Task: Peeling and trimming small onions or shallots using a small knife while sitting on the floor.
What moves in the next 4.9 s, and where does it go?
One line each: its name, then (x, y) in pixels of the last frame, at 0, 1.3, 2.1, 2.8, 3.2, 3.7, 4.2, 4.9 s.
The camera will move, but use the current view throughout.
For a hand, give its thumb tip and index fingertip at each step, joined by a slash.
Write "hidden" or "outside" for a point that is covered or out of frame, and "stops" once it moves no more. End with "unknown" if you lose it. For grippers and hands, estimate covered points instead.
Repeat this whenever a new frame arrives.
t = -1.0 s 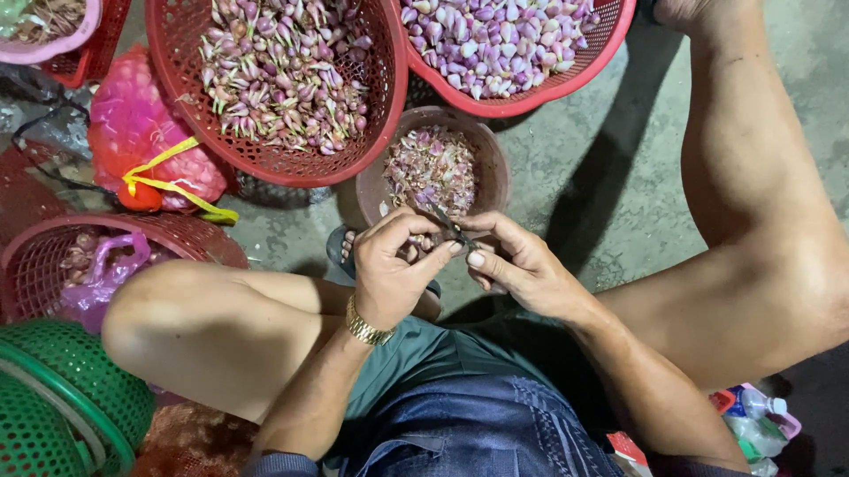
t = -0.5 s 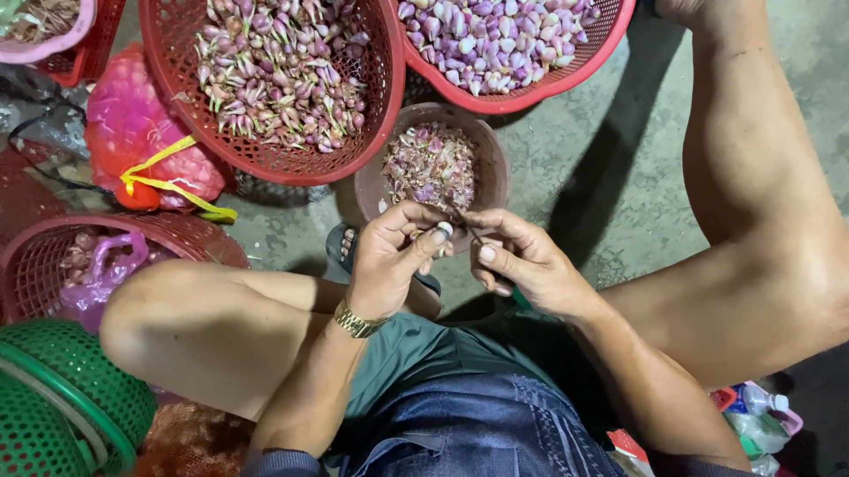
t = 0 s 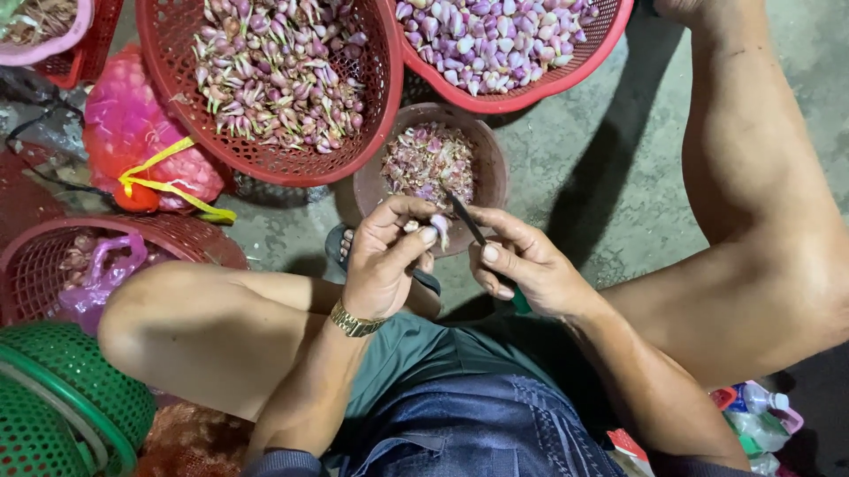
small knife with green handle: (484, 248) (480, 248) (472, 250) (496, 233) (484, 251) (486, 241) (487, 228) (466, 246)
small unpeeled shallot: (411, 227) (408, 227) (400, 231) (405, 228) (408, 232) (413, 233) (420, 227) (428, 218)
left hand: (430, 230)/(427, 211) (440, 234)/(429, 214) (447, 230)/(428, 223) (434, 229)/(429, 214) (445, 235)/(432, 219) (443, 235)/(432, 219) (497, 95)/(491, 78) (425, 220)/(422, 203)
right hand: (487, 249)/(462, 208) (481, 255)/(457, 207) (475, 265)/(454, 215) (492, 238)/(478, 195) (484, 261)/(460, 211) (487, 242)/(470, 196) (481, 211)/(468, 203) (475, 239)/(445, 202)

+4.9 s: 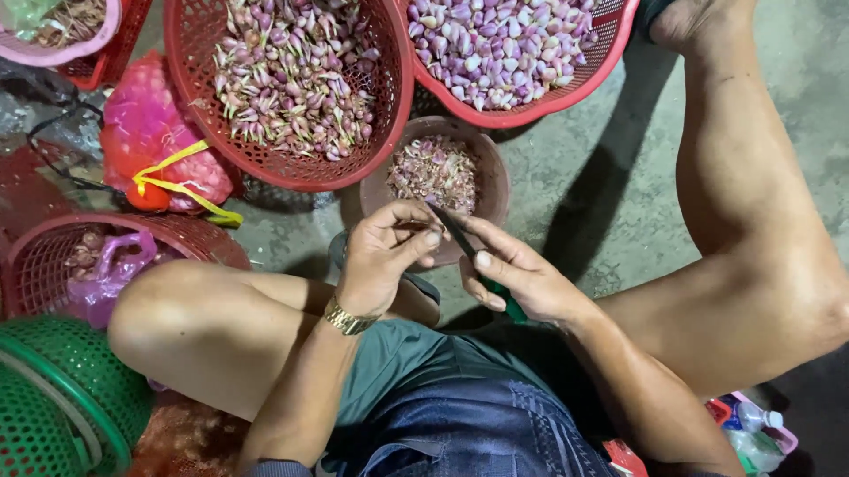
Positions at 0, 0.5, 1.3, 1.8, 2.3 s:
left hand: (434, 231)/(430, 215) (442, 242)/(435, 217) (450, 241)/(438, 225) (455, 250)/(438, 238) (455, 249)/(435, 233)
right hand: (482, 250)/(453, 214) (478, 275)/(456, 223) (476, 280)/(454, 224) (471, 272)/(453, 228) (470, 274)/(450, 230)

